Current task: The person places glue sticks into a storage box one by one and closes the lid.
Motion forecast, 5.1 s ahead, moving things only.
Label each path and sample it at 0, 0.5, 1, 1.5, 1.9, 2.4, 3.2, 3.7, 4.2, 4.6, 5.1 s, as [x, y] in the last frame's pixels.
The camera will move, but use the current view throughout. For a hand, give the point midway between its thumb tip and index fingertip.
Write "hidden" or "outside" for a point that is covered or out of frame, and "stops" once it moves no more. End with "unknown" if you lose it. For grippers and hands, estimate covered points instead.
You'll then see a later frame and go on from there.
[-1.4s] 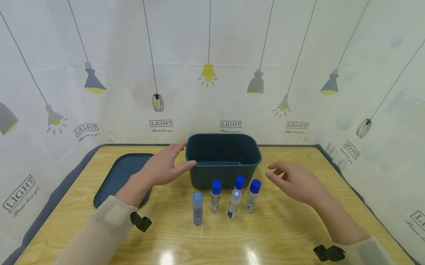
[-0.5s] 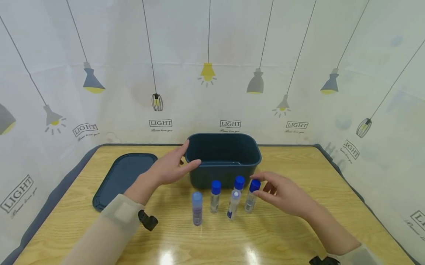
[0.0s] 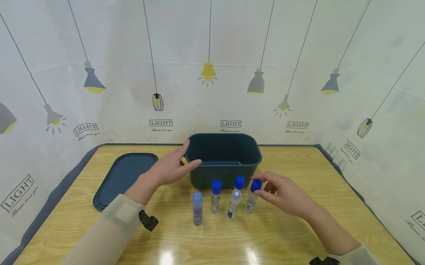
clear glue stick with dark blue cap: [253, 196] [262, 187] [271, 172] [268, 156] [261, 147] [248, 142] [224, 147] [215, 149] [209, 152] [206, 152] [205, 151]
right hand: [251, 184] [260, 176] [270, 158] [268, 142] [262, 133] [248, 128] [223, 136] [215, 140] [211, 144] stops

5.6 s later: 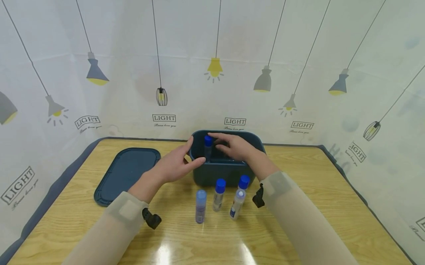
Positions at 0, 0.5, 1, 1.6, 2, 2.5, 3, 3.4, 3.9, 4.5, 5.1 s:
clear glue stick with dark blue cap: [242, 187] [242, 187] [242, 187] [242, 187] [242, 187] [242, 187] [242, 187] [243, 187] [248, 187] [265, 161] [252, 139]
right hand: [213, 140] [213, 141] [213, 142] [216, 133] [227, 138] [244, 164] [245, 178] [243, 180] [250, 177] [268, 149] [258, 128]

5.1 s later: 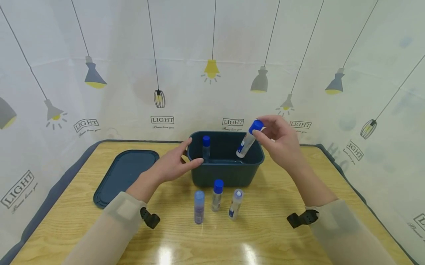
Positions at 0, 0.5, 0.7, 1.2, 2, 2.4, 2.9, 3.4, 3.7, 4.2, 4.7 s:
clear glue stick with dark blue cap: [249, 139] [231, 140] [225, 141] [222, 144] [220, 149] stops
right hand: [254, 128] [234, 128] [227, 129] [223, 134] [221, 139] [221, 139] [222, 132] [232, 130] [238, 150] [238, 185] [237, 192]

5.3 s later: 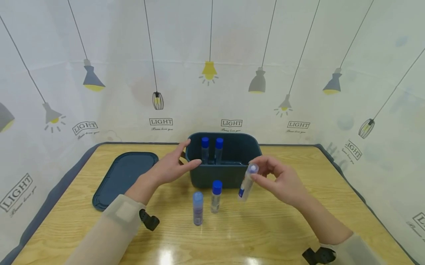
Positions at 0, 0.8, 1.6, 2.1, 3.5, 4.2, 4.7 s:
clear glue stick with transparent cap: [248, 183] [244, 145] [234, 152] stops
right hand: [250, 170] [245, 133] [234, 143] [234, 144] [239, 133] [245, 145] [228, 173]

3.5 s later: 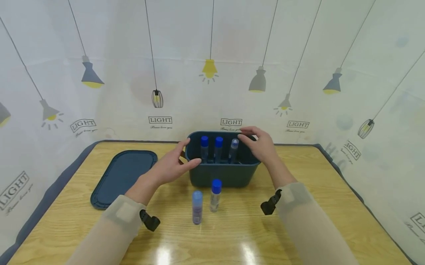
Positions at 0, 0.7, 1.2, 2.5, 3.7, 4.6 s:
clear glue stick with dark blue cap: [215, 195] [215, 195] [215, 195] [217, 195] [231, 155] [221, 149]
right hand: [239, 132] [245, 144] [228, 172] [218, 184] [239, 146] [223, 140]

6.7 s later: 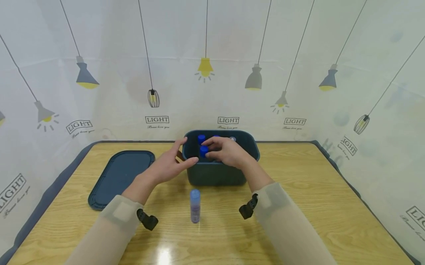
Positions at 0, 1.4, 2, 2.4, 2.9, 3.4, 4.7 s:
purplish glue stick with light blue cap: [195, 206] [195, 206] [195, 206] [195, 206] [195, 206] [201, 203] [244, 136]
right hand: [205, 149] [209, 139] [202, 162] [195, 187] [195, 195] [202, 193] [245, 127]

